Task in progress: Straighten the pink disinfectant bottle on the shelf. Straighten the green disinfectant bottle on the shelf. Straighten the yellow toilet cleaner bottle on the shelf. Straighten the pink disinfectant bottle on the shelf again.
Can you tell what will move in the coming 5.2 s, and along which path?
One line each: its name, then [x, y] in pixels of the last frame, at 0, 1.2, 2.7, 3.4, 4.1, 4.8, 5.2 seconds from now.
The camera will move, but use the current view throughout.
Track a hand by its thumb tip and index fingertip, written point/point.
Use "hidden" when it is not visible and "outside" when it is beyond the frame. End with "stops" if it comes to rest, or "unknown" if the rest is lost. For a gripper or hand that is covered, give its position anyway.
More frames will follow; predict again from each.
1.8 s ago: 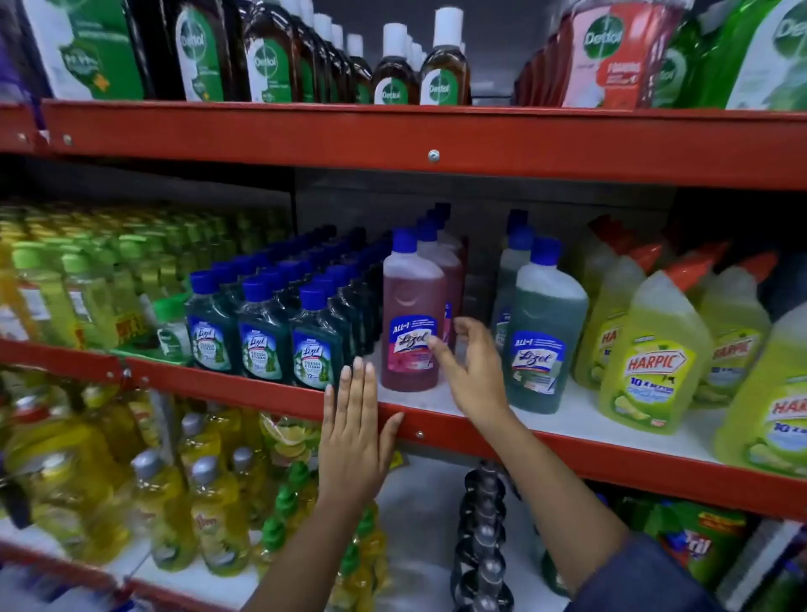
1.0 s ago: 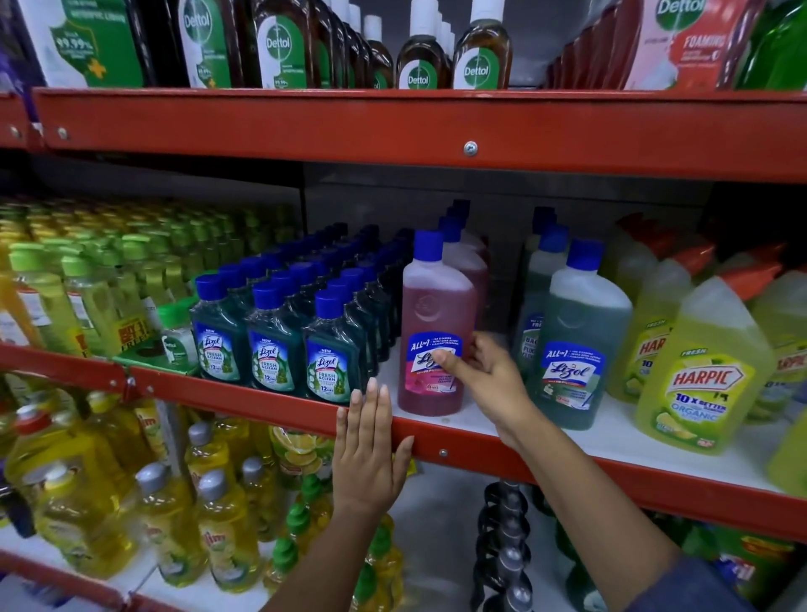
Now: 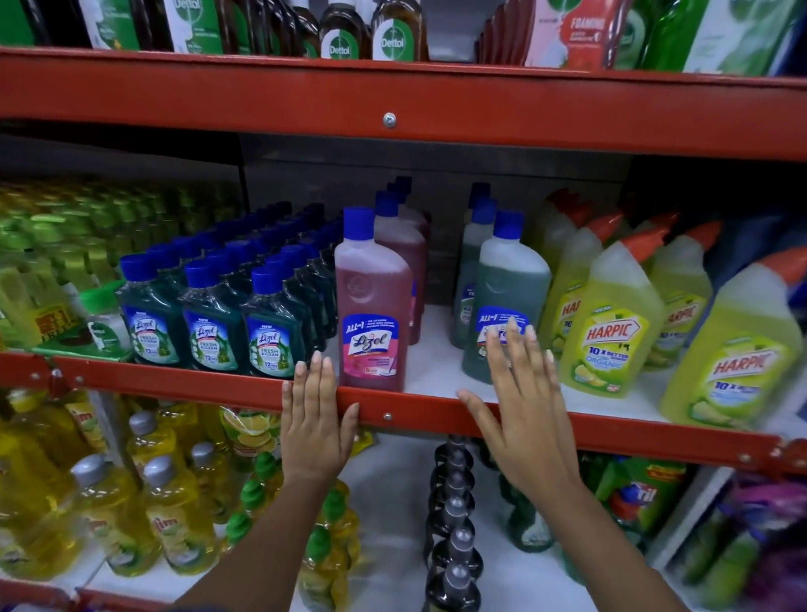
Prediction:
green Lizol disinfectant bottle: [507, 303] [499, 314] stops
yellow Harpic toilet cleaner bottle: [613, 319] [613, 319] [613, 319] [625, 335] [627, 342] stops
left hand: [350, 393]/[320, 350] [349, 391]/[316, 357] [348, 394]/[314, 359] [351, 394]/[317, 359] [372, 408]/[326, 355] [325, 347]/[344, 319] [324, 353]/[356, 329]
right hand: [467, 387]/[497, 329] [509, 342]/[510, 321] [616, 328]/[635, 318] [629, 350]/[648, 336] [546, 405]/[619, 357] [378, 348]/[407, 318] [389, 354]/[423, 322]

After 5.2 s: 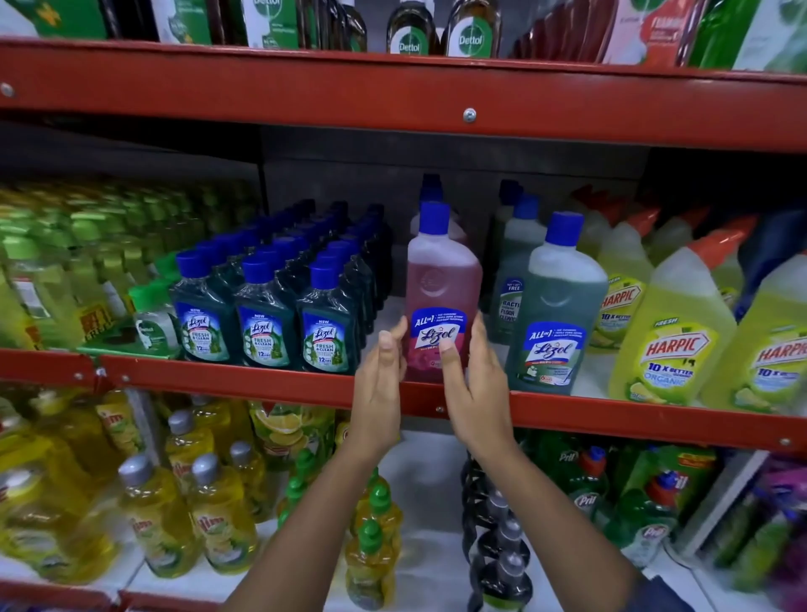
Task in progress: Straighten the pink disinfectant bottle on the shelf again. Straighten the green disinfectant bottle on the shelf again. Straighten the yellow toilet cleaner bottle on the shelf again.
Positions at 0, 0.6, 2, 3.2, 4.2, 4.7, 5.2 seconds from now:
green Lizol disinfectant bottle: [556, 310] [556, 310] [553, 299] [557, 301] [580, 307] stops
left hand: [389, 340]/[413, 317] [382, 330]/[410, 312] [554, 334]/[511, 310] [548, 327]/[519, 311] [744, 344]/[671, 309] [738, 346]/[655, 310] [732, 337]/[684, 311]
right hand: [445, 341]/[473, 309] [446, 340]/[471, 304] [547, 356]/[564, 309] [554, 372]/[583, 311] [679, 369]/[711, 316] [677, 376]/[711, 318] [686, 380]/[725, 311]

